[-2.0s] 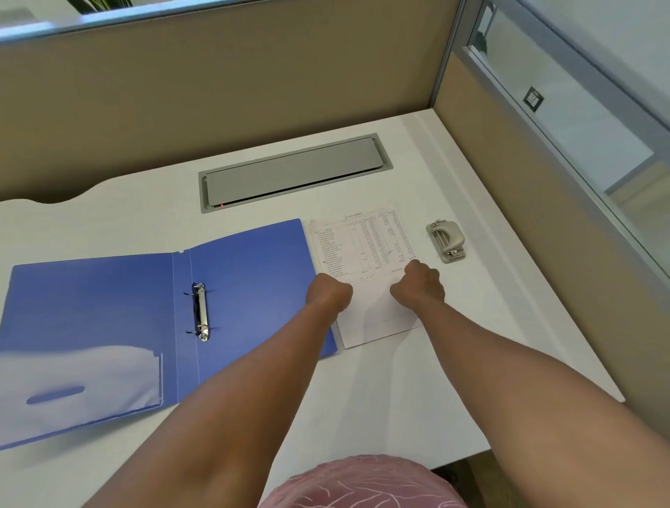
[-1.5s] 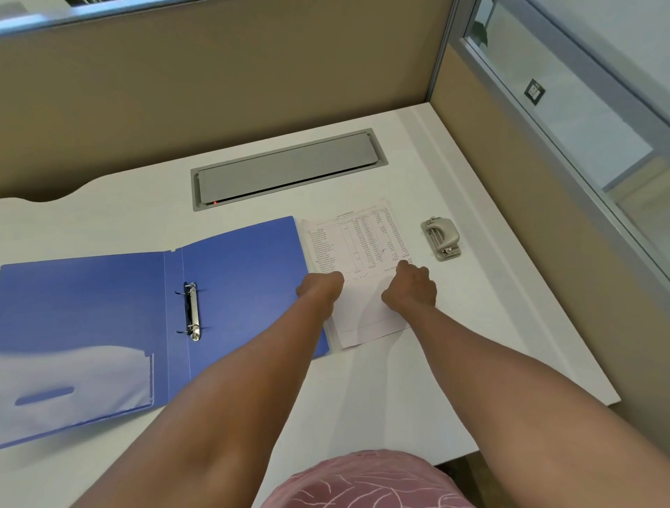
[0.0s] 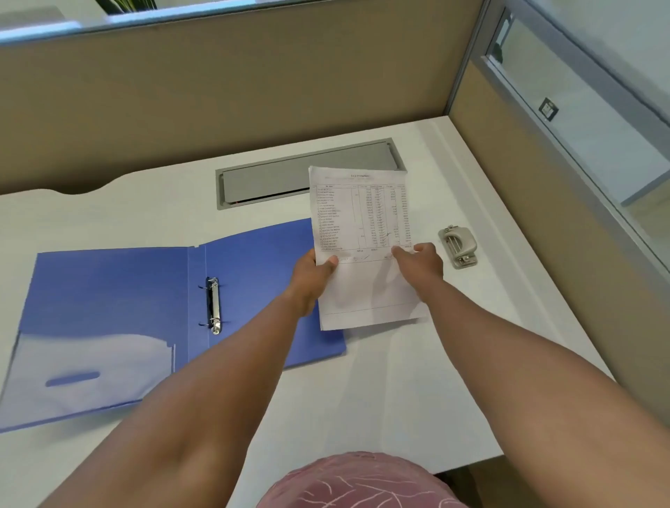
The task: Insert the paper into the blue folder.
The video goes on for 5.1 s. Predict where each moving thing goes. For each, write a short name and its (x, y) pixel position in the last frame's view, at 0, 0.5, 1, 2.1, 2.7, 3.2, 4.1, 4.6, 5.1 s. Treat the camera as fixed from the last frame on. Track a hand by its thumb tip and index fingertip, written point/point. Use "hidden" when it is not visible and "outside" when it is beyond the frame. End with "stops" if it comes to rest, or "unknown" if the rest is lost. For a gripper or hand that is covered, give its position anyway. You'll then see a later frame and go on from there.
stack of printed paper sheets: (365, 249) (306, 258) (271, 269) (276, 287) (260, 290) (263, 288) (268, 287) (266, 292) (263, 294)
left hand: (334, 257)/(333, 250) (268, 267)/(269, 261) (215, 273)/(220, 273) (216, 286)/(215, 288) (204, 288)/(204, 296) (209, 278)/(205, 294) (215, 282)/(205, 298) (219, 308)/(214, 310) (216, 316)/(215, 315)
right hand: (396, 245)/(416, 246) (341, 250)/(343, 246) (304, 253)/(306, 245) (299, 269)/(303, 260) (284, 270)/(286, 263) (285, 273)/(286, 264) (285, 267)/(286, 259) (284, 271)/(287, 262) (282, 275)/(282, 266)

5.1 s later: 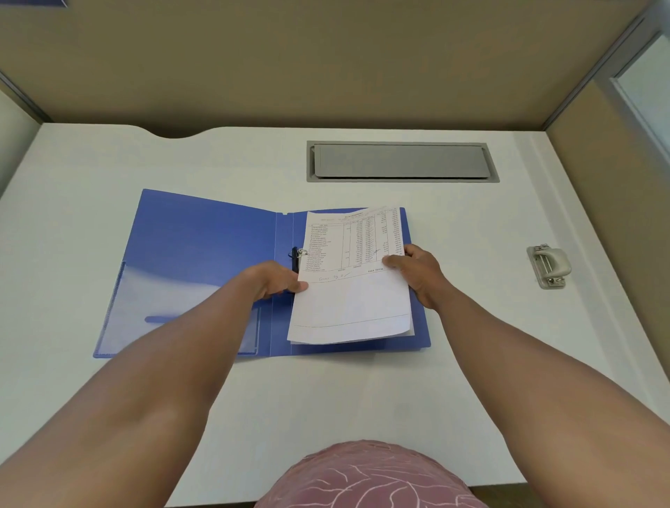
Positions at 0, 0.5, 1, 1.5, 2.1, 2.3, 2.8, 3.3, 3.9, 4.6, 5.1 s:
left hand: (307, 288)/(301, 286) (304, 296)/(303, 289) (310, 302)/(305, 295) (309, 304)/(300, 291) (303, 268)/(287, 271) (308, 256)/(285, 254) (314, 251)/(294, 252) (311, 249)/(293, 252) (307, 252)/(294, 247) (299, 270)/(291, 258) (298, 274)/(290, 258)
right hand: (385, 260)/(385, 251) (379, 270)/(379, 257) (377, 270)/(378, 258) (381, 272)/(382, 259) (390, 275)/(392, 267) (390, 277)/(396, 268) (397, 276)/(403, 266) (348, 271)/(347, 255) (319, 282)/(311, 268) (314, 286)/(315, 272) (315, 288)/(315, 271)

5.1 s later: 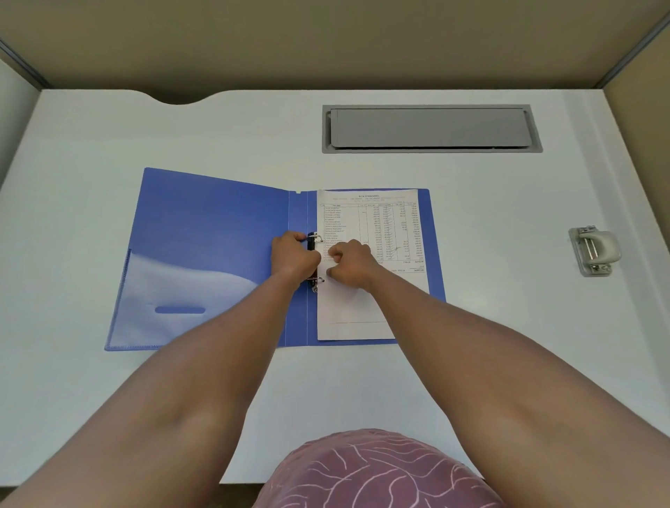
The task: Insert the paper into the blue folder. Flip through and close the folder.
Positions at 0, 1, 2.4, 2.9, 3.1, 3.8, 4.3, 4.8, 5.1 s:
left hand: (313, 256)/(304, 238) (328, 236)/(314, 231) (319, 228)/(317, 235) (318, 228)/(317, 234) (319, 228)/(317, 235) (336, 239)/(339, 236) (364, 263)/(354, 256) (363, 270)/(353, 259) (369, 270)/(354, 259)
right hand: (331, 272)/(331, 253) (334, 262)/(334, 246) (315, 268)/(317, 237) (314, 268)/(319, 234) (321, 262)/(332, 227) (395, 253)/(410, 239) (412, 273)/(433, 262) (413, 278)/(429, 268) (423, 271)/(428, 272)

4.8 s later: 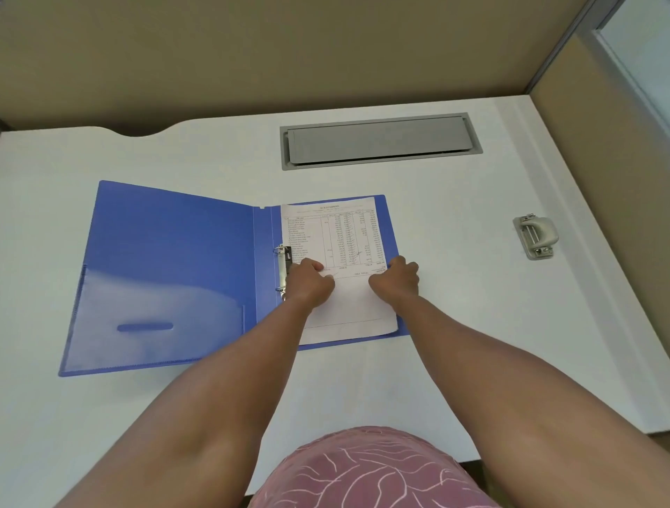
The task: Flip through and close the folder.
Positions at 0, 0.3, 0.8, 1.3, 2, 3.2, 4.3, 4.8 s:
stack of printed paper sheets: (339, 269) (338, 268) (336, 268) (330, 268) (333, 270) (299, 270) (316, 267) (314, 267)
left hand: (328, 275)/(319, 266) (333, 274)/(319, 266) (345, 249)/(327, 275) (362, 223)/(342, 242) (349, 235)/(336, 242) (216, 243)/(219, 247) (320, 221)/(316, 230) (333, 225)/(324, 229)
right hand: (375, 277)/(390, 267) (383, 270)/(389, 270) (382, 238)/(361, 254) (356, 241)/(346, 250) (360, 241)/(349, 249) (373, 255)/(365, 264) (351, 231)/(335, 246) (335, 244)/(335, 241)

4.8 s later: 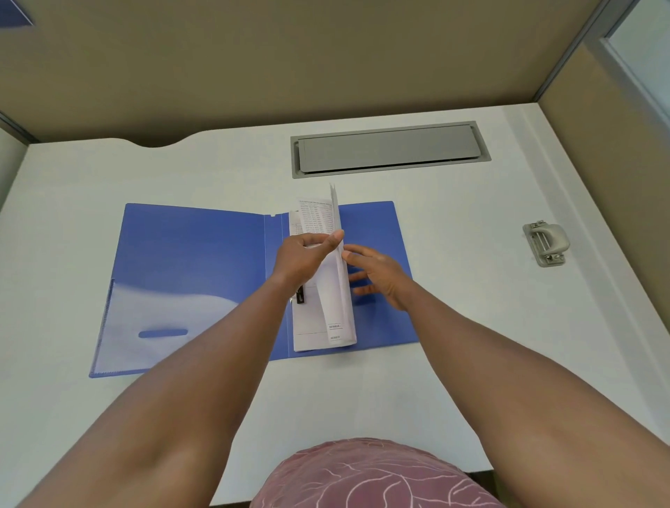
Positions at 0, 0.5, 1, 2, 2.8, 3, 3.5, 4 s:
stack of printed paper sheets: (323, 273) (336, 274) (311, 275) (315, 273) (292, 273) (275, 274) (260, 278) (288, 272)
left hand: (342, 231)/(333, 235) (304, 241)/(304, 248) (232, 250)/(237, 257) (277, 240)/(271, 239) (272, 241)/(272, 249) (247, 247)/(248, 254) (221, 252)/(225, 257) (265, 241)/(256, 236)
right hand: (344, 250)/(344, 248) (366, 236)/(364, 251) (395, 258)/(389, 274) (377, 223)/(351, 251) (363, 233)/(350, 257) (376, 250)/(372, 264) (381, 263)/(380, 270) (379, 259)/(377, 263)

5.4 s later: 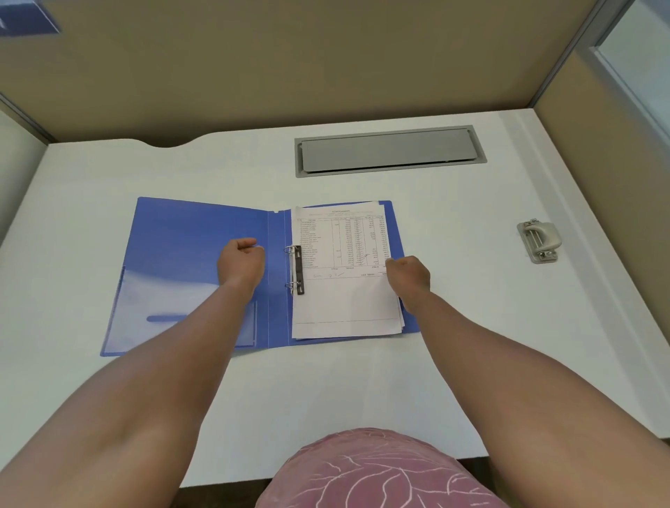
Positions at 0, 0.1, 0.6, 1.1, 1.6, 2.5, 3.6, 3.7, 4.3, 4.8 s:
blue ring binder folder: (267, 275) (267, 275) (267, 275) (269, 278) (269, 278) (271, 278) (287, 275) (292, 274) (331, 258) (345, 262)
left hand: (255, 248)/(254, 239) (245, 249)/(243, 242) (181, 279)/(161, 272) (148, 299)/(113, 298) (133, 286)/(104, 285) (120, 250)/(110, 245) (222, 133)/(242, 187) (243, 149)/(262, 195) (305, 231)/(284, 250) (324, 263)/(285, 271)
right hand: (393, 264)/(397, 271) (391, 264)/(395, 271) (379, 289)/(386, 283) (360, 308)/(387, 282) (375, 345)/(378, 285) (381, 313)/(385, 281) (370, 292)/(387, 275) (374, 282)/(388, 276) (411, 255)/(404, 277) (426, 244)/(416, 273)

